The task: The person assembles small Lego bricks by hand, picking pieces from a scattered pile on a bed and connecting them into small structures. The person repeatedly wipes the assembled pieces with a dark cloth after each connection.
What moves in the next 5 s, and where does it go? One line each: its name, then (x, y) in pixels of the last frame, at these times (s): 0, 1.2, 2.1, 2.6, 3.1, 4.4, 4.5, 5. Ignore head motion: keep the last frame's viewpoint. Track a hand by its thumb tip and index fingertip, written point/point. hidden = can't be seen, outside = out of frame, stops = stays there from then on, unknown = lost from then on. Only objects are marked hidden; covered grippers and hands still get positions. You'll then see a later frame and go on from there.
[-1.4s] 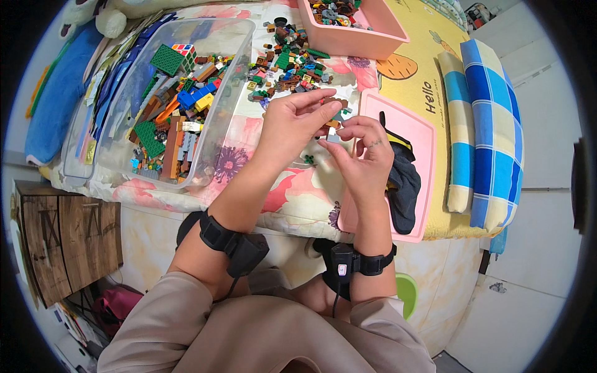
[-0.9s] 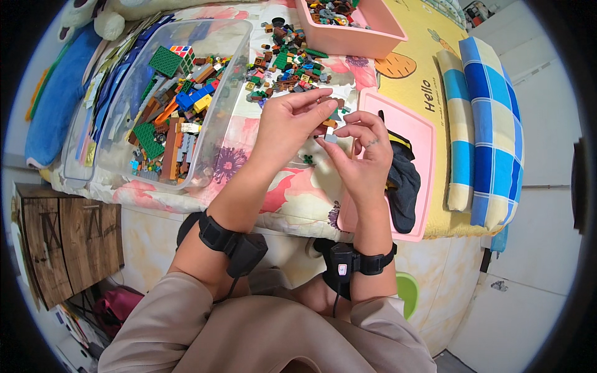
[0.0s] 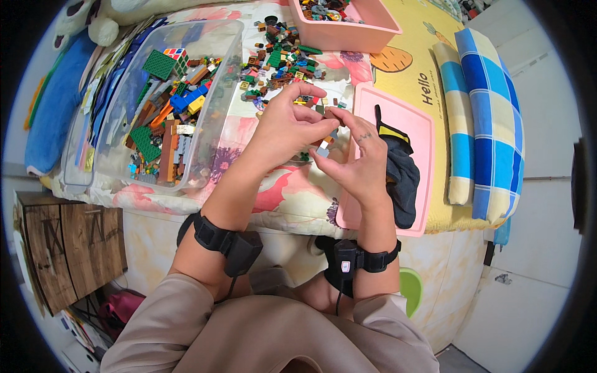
brown, green and grey Lego stack: (326, 139) (343, 125) (354, 121) (328, 124) (329, 126) (335, 144) (335, 145) (329, 140)
tan Lego brick: hidden hidden (303, 124) (325, 97) (320, 99) (337, 116) (338, 116) (331, 109)
left hand: (334, 123)/(322, 97) (305, 86)/(323, 97) (305, 129)/(303, 118) (318, 99)/(322, 94) (321, 100)/(317, 95) (342, 128)/(341, 130) (344, 130)/(342, 132) (334, 122)/(334, 122)
right hand: (316, 152)/(332, 109) (328, 141)/(351, 100) (340, 136)/(371, 93) (319, 147)/(342, 104) (325, 147)/(345, 102) (323, 155)/(343, 110) (323, 155)/(344, 110) (315, 153)/(338, 98)

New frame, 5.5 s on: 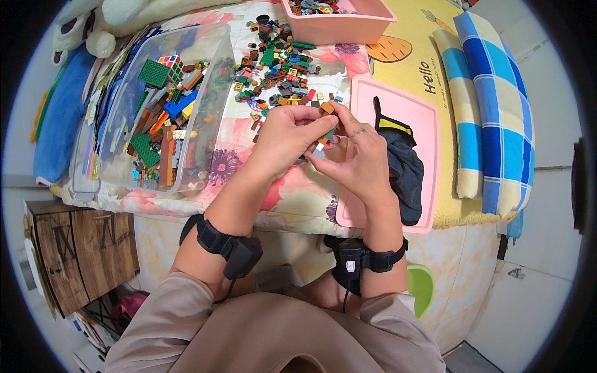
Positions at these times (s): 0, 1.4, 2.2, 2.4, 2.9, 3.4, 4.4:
brown, green and grey Lego stack: (326, 136) (325, 101) (340, 114) (353, 133) (329, 99) (364, 117) (379, 130)
dark grey and yellow cloth: (403, 168) (403, 168) (364, 134) (374, 132) (373, 160) (413, 169) (421, 184)
tan Lego brick: (327, 107) (327, 81) (345, 97) (338, 92) (324, 79) (378, 96) (389, 110)
left hand: (333, 119)/(334, 124) (322, 107)/(324, 99) (348, 133)/(340, 107) (351, 148)/(348, 113) (336, 117)/(331, 88) (354, 123)/(368, 102) (379, 118)/(385, 111)
right hand: (315, 156)/(333, 101) (316, 150)/(362, 85) (368, 126)/(375, 107) (371, 119)/(376, 107) (396, 149)/(398, 140) (422, 131)/(424, 135) (437, 151)/(439, 144)

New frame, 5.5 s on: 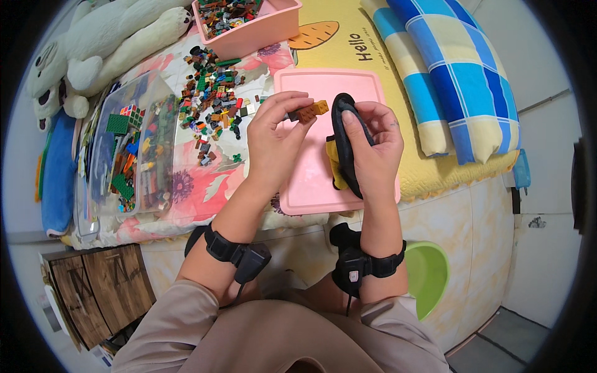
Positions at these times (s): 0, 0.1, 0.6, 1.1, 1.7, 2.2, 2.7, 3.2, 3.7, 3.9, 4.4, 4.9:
brown, green and grey Lego stack: (306, 114) (308, 116) (311, 119) (310, 122) (308, 117) (300, 112) (301, 110) (302, 101) (313, 145) (306, 121) (302, 111) (293, 99)
dark grey and yellow cloth: (344, 147) (342, 147) (342, 151) (341, 149) (341, 149) (369, 161) (368, 159) (326, 145) (326, 142) (340, 154) (338, 158) (348, 157)
tan Lego brick: (320, 107) (321, 110) (322, 116) (321, 120) (318, 112) (293, 93) (301, 93) (302, 94) (302, 95) (301, 95) (292, 89) (284, 78)
left hand: (310, 120)/(310, 101) (311, 124)/(313, 104) (315, 129)/(318, 108) (311, 130)/(314, 113) (318, 124)/(315, 106) (290, 102)/(294, 94) (285, 98)/(306, 95) (296, 102)/(319, 98) (309, 107)/(328, 105) (295, 100)/(320, 100) (289, 100)/(306, 91) (286, 90)/(296, 82)
right hand: (345, 116)/(355, 105) (337, 117)/(345, 104) (337, 113)/(336, 121) (331, 112)/(333, 113) (332, 120)/(335, 116) (320, 129)/(314, 115) (321, 134)/(313, 125) (318, 120)/(319, 110) (321, 124)/(321, 114) (342, 117)/(342, 110) (327, 142)/(323, 132) (353, 119)/(352, 112)

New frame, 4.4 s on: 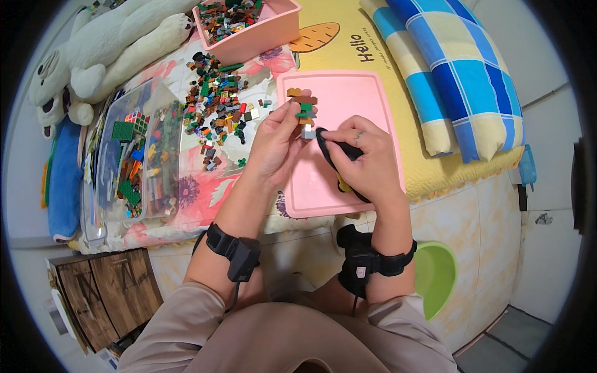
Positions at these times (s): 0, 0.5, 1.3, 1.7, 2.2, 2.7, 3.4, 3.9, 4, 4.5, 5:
brown, green and grey Lego stack: (305, 115) (296, 103) hidden hidden hidden hidden hidden hidden hidden hidden hidden
dark grey and yellow cloth: (342, 160) (347, 159) (343, 157) (345, 160) (337, 150) (333, 158) (361, 162) stops
tan Lego brick: (294, 92) (286, 82) hidden hidden hidden hidden hidden hidden hidden hidden hidden
small brown Lego brick: (260, 103) (260, 103) (260, 103) (260, 103) (260, 103) (260, 103) (272, 108) (281, 112) (289, 111) stops
white Lego brick: (255, 114) (255, 114) (255, 114) (255, 114) (255, 114) (255, 114) (255, 114) (265, 109) (267, 108) (277, 104) (293, 109)
left hand: (292, 104)/(308, 94) (288, 93)/(299, 85) (144, 134)/(137, 114) (249, 125)/(243, 116) (221, 111)/(222, 103) (204, 105)/(203, 101) (231, 126)/(229, 119) (259, 117)/(256, 103) (268, 119)/(266, 107) (264, 98)/(273, 99) (279, 106)/(288, 104)
right hand: (331, 145)/(327, 135) (356, 121)/(355, 114) (351, 116)/(349, 108) (353, 114)/(352, 107) (341, 113)/(339, 107) (331, 116)/(334, 104) (284, 131)/(275, 121) (295, 114)/(289, 107) (300, 115)/(298, 105) (297, 116)/(302, 102) (298, 116)/(304, 108)

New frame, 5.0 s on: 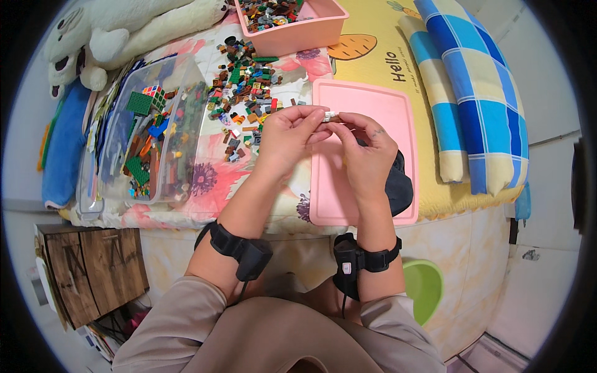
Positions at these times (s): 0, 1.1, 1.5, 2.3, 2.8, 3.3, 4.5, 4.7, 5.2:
small brown Lego brick: (336, 119) (345, 121) (348, 121) hidden hidden hidden hidden hidden (363, 123)
white Lego brick: (329, 116) (335, 122) (339, 117) (346, 114) (335, 119) (335, 123) hidden hidden (354, 115)
red Lego brick: hidden hidden hidden hidden (323, 115) (332, 121) (303, 123) (313, 121) (342, 116)
left hand: (317, 110)/(325, 110) (325, 118)/(328, 115) (307, 106)/(313, 104) (268, 105)/(264, 98) (322, 121)/(326, 105) (323, 125)/(327, 116) (293, 123)/(292, 109) (302, 132)/(295, 121) (333, 120)/(331, 100)
right hand: (335, 124)/(341, 117) (331, 134)/(337, 116) (343, 126)/(348, 117) (349, 120)/(351, 109) (338, 126)/(340, 112) (338, 127)/(337, 116) (330, 122)/(334, 118) (329, 129)/(333, 123) (345, 124)/(356, 106)

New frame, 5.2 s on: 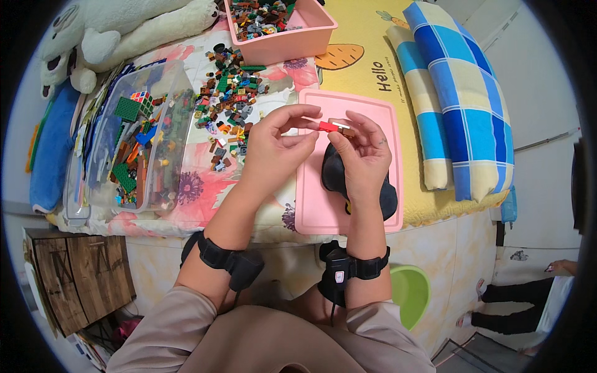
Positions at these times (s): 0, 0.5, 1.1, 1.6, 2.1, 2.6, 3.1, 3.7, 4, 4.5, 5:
white Lego brick: (340, 126) hidden hidden hidden (326, 132) (323, 134) (324, 136) (321, 136) stops
small olive Lego brick: hidden hidden hidden hidden (311, 122) (313, 125) (318, 130) stops
left hand: (319, 131)/(317, 111) (267, 113)/(264, 103) (268, 130)/(261, 122) (262, 114)/(258, 109) (311, 128)/(311, 114) (307, 126)/(314, 116) (303, 135)/(311, 126) (311, 128)/(312, 123) (310, 130)/(310, 127) stops
right hand: (331, 135)/(342, 117) (338, 128)/(340, 119) (342, 128)/(340, 122) (336, 132)/(334, 124) (333, 133)/(329, 120) (333, 133)/(324, 122) (333, 130)/(323, 121) (328, 130)/(321, 122) stops

